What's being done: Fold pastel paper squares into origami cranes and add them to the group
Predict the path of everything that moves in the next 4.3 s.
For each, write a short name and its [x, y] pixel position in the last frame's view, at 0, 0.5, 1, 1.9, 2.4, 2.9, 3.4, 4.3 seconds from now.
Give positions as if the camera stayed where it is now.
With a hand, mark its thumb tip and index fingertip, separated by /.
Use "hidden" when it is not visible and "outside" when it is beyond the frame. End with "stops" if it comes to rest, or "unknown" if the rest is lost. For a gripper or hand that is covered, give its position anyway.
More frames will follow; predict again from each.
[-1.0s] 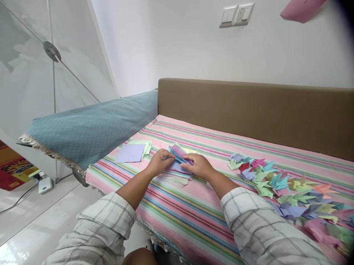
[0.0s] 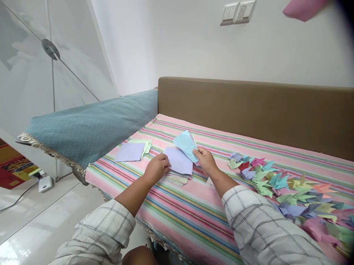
lavender paper square: [179, 160] [178, 160] [178, 159] [136, 148] [132, 149] stops
left hand: [170, 166]/[171, 167] [175, 153]/[175, 153] [166, 161]/[170, 160] [131, 154]/[134, 154] [149, 157]/[154, 153] [169, 167]/[171, 165] [171, 160]/[172, 160] [170, 164]/[168, 151]
right hand: [193, 150]/[194, 155] [187, 156]/[186, 160] [189, 152]/[187, 156] [184, 162]/[179, 159] [180, 170]/[179, 166] [197, 147]/[197, 155] [179, 161]/[179, 160] [190, 155]/[188, 144]

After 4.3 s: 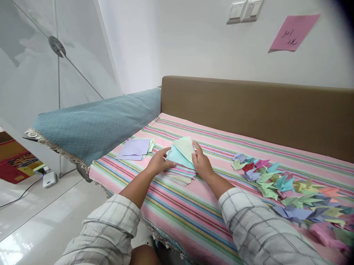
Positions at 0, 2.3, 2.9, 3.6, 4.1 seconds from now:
thick stack of pastel paper squares: [181, 166] hidden [187, 164] [188, 167] [190, 167]
thin stack of lavender and green papers: [136, 150] [136, 150] [140, 148] [141, 148] [138, 143]

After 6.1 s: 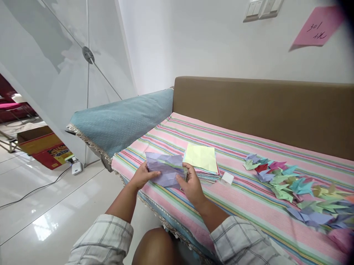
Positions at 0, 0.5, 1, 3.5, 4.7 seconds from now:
thick stack of pastel paper squares: [201, 162] [201, 162] [201, 162] [199, 162] [165, 165]
thin stack of lavender and green papers: [165, 169] [166, 175] [167, 177] [163, 168] hidden
pale yellow paper square: [201, 157] [201, 157] [201, 157] [199, 155] [165, 157]
left hand: [160, 174]/[161, 164] [161, 175]/[162, 167] [161, 177]/[163, 167] [161, 166]/[158, 160] [152, 150]/[157, 159]
right hand: [178, 176]/[181, 165] [180, 182]/[186, 168] [189, 176]/[189, 176] [205, 158]/[205, 161] [171, 160]/[175, 156]

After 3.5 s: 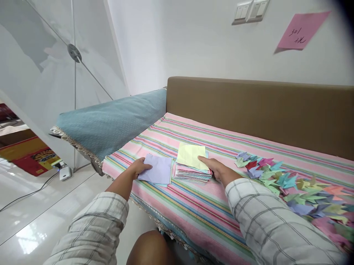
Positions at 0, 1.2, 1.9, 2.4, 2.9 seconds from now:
thick stack of pastel paper squares: [192, 162] [158, 166] [171, 151] [184, 148] [180, 152]
small white block: [219, 178] [219, 178] [221, 176] [222, 175] [206, 150]
pale yellow paper square: [191, 155] [158, 158] [171, 145] [184, 142] [182, 147]
left hand: [154, 167]/[151, 162] [144, 152]/[150, 161] [165, 148]/[166, 143] [180, 145]/[179, 146] [175, 145]/[170, 142]
right hand: [198, 158]/[198, 161] [164, 160]/[168, 157] [205, 165]/[209, 158] [220, 178]/[219, 169] [201, 156]/[205, 146]

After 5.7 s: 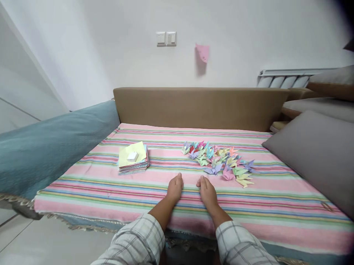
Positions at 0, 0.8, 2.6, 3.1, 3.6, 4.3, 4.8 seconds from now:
pale yellow paper square: [133, 154] [133, 154] [137, 139] [148, 158] [146, 149] [191, 186] [193, 188]
left hand: [180, 174]/[182, 186] [139, 160]/[140, 158] [127, 145]/[129, 147] [136, 154]/[136, 156] [145, 146]/[149, 147] [192, 207]/[197, 201] [183, 198]/[188, 190]
right hand: [202, 177]/[197, 184] [194, 189]/[194, 185] [194, 188]/[193, 187] [195, 187]/[193, 186] [195, 187]/[194, 186] [206, 198]/[201, 190] [207, 196]/[200, 187]

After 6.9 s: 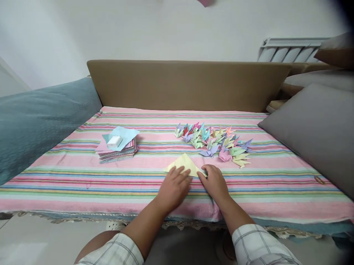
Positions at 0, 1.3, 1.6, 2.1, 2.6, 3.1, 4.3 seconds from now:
pale yellow paper square: [185, 165] [184, 170] [185, 169] [185, 169] [186, 168] [185, 175] [185, 174]
left hand: [187, 186]/[190, 178] [171, 184]/[169, 181] [168, 176]/[168, 172] [169, 176]/[169, 171] [166, 176]/[170, 166] [166, 177]/[173, 178] [171, 179]/[175, 178]
right hand: [199, 172]/[201, 169] [204, 177]/[201, 173] [202, 178]/[201, 173] [203, 179]/[203, 177] [205, 183]/[202, 184] [206, 183]/[197, 179] [200, 182]/[200, 171]

